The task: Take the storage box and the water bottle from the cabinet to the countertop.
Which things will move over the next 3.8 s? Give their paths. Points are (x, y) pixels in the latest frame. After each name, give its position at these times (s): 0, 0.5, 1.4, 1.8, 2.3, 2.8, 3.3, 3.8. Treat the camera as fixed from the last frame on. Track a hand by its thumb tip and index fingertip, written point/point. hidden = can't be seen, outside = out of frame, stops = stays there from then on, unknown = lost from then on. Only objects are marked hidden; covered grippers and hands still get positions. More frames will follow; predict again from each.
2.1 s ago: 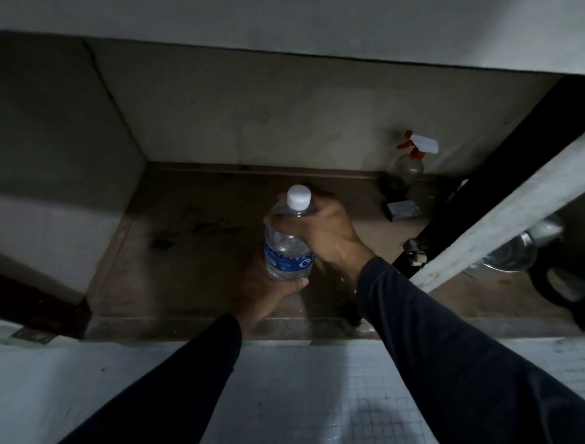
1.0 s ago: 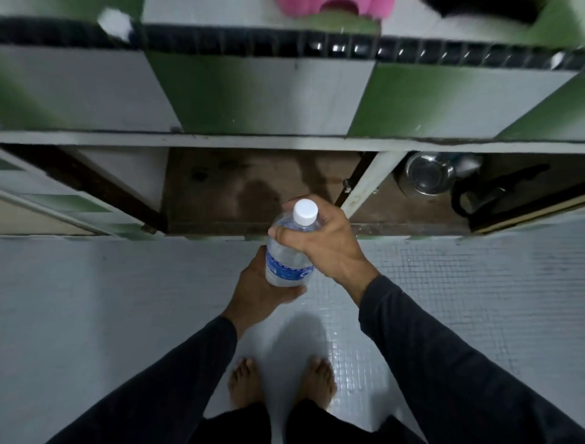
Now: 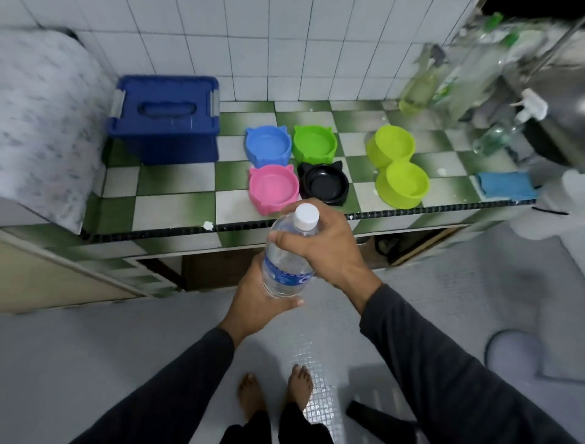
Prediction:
clear water bottle with blue label: (290, 256) (329, 231) (455, 167) (463, 144) (457, 136) (450, 140) (447, 146) (446, 146)
left hand: (306, 298)/(285, 247) (342, 277)/(325, 225) (484, 193)/(456, 157) (481, 169)/(469, 132) (466, 158)/(461, 128) (465, 155)/(457, 126) (460, 159)/(454, 130) (459, 160)/(453, 131)
right hand: (273, 237)/(288, 222) (317, 197)/(337, 183) (496, 110)/(507, 111) (500, 87)/(510, 89) (488, 84)/(499, 80) (480, 93)/(489, 87) (474, 102)/(482, 95) (475, 100)/(479, 95)

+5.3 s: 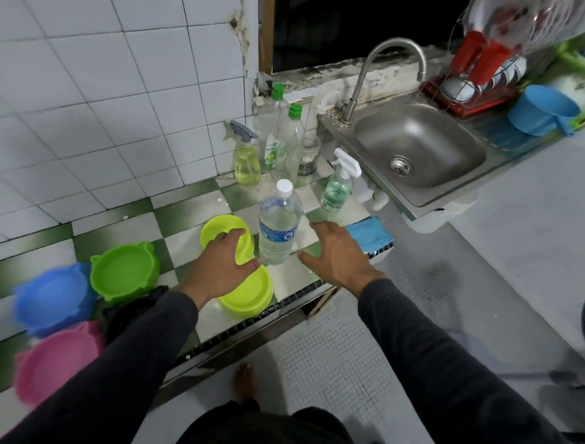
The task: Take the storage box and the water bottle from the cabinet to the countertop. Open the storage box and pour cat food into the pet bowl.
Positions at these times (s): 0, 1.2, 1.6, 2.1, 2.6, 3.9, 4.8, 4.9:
left hand: (261, 259)/(243, 228) outside outside outside outside outside outside outside
right hand: (299, 253)/(313, 226) (59, 430)/(69, 379) outside outside outside outside outside outside

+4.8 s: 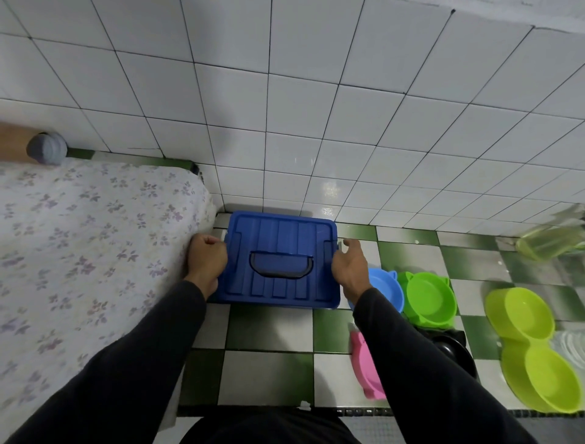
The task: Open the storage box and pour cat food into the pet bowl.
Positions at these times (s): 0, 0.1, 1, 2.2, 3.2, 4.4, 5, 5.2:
blue storage box lid with handle: (280, 259) (280, 259) (280, 258) (81, 235) (86, 236) stops
open light-blue cat food bag: hidden hidden hidden (317, 259) (317, 259) (300, 262) (296, 260) (295, 258)
left hand: (221, 247)/(221, 241) (217, 249)/(220, 242) (226, 244)/(223, 234) outside (185, 220)/(185, 206) (304, 228)/(305, 233) (292, 221)/(299, 225) (284, 222)/(294, 225)
right hand: (340, 255)/(344, 244) (343, 255)/(339, 246) (335, 255)/(337, 239) (123, 228)/(126, 217) (239, 239)/(250, 227) (307, 287)/(311, 269) (313, 282)/(313, 287) (313, 280)/(316, 272)

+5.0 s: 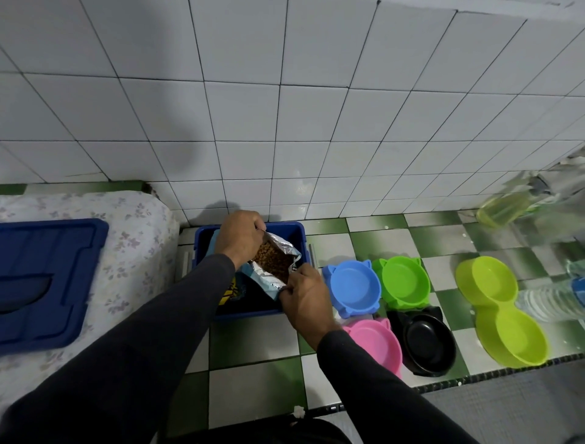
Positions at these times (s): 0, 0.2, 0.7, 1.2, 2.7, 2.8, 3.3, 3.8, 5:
open light-blue cat food bag: (271, 265) (269, 264) (264, 263) (265, 255) (343, 254) (357, 255) (398, 263) (405, 269) (398, 265)
left hand: (258, 229)/(266, 231) (251, 231)/(261, 232) (249, 227)/(255, 230) (231, 216)/(241, 215) (329, 269)/(334, 249) (349, 272)/(353, 251) (399, 285)/(399, 265) (410, 289)/(404, 269) (407, 278)/(402, 266)
right hand: (288, 288)/(289, 292) (288, 285)/(289, 277) (284, 281)/(286, 282) (292, 260)/(291, 267) (405, 243)/(415, 255) (425, 243)/(435, 254) (469, 247)/(480, 256) (466, 252)/(477, 259) (432, 238)/(432, 240)

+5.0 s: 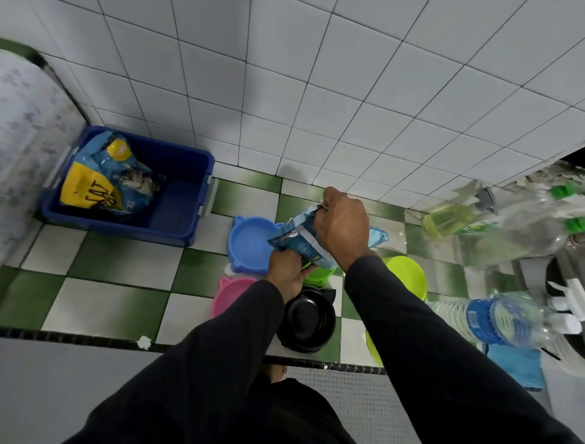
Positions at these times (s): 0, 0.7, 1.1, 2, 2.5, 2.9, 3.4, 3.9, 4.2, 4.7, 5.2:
open light-blue cat food bag: (309, 237) (300, 240) (299, 241) (291, 246) (290, 245) (291, 244) (291, 244) (291, 244) (293, 245) (299, 245) (317, 244)
left hand: (304, 248)/(306, 236) (300, 259)/(300, 244) (303, 260)/(302, 244) (295, 268)/(299, 248) (294, 268)/(301, 250) (296, 268)/(303, 251) (296, 269)/(304, 250) (295, 267)/(301, 249) (296, 263)/(301, 249) (298, 259)/(300, 248) (303, 252)/(302, 235)
right hand: (329, 207)/(328, 209) (316, 210)/(317, 213) (308, 210)/(311, 214) (287, 212)/(295, 211) (289, 211)/(294, 210) (288, 211)/(295, 209) (288, 212)/(295, 211) (291, 212)/(297, 210) (298, 211)/(302, 211) (317, 216)/(318, 218) (348, 221)/(351, 223)

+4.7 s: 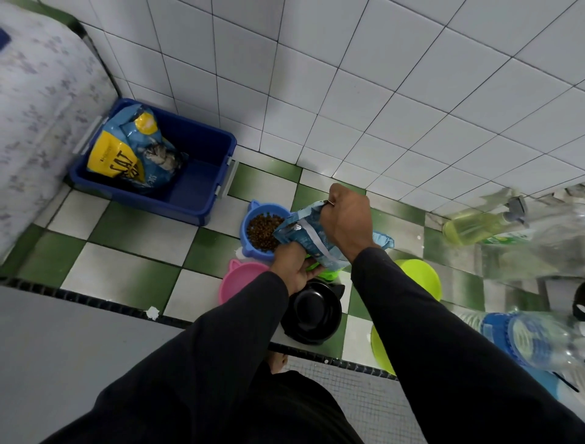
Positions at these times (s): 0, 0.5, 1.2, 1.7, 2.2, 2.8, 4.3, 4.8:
open light-blue cat food bag: (312, 235) (331, 236) (373, 250) (381, 264) (370, 267) (364, 263) (364, 259) (362, 258)
left hand: (310, 250)/(313, 239) (315, 243)/(317, 226) (360, 262)/(358, 238) (362, 275)/(365, 253) (359, 281)/(369, 268) (357, 278)/(363, 269) (358, 273)/(364, 263) (358, 268)/(360, 260)
right hand: (334, 207)/(335, 209) (366, 215)/(368, 218) (410, 234)/(417, 240) (414, 242)/(418, 246) (393, 243)/(395, 243) (377, 235)/(382, 236) (374, 228)/(378, 229) (373, 228)/(377, 229)

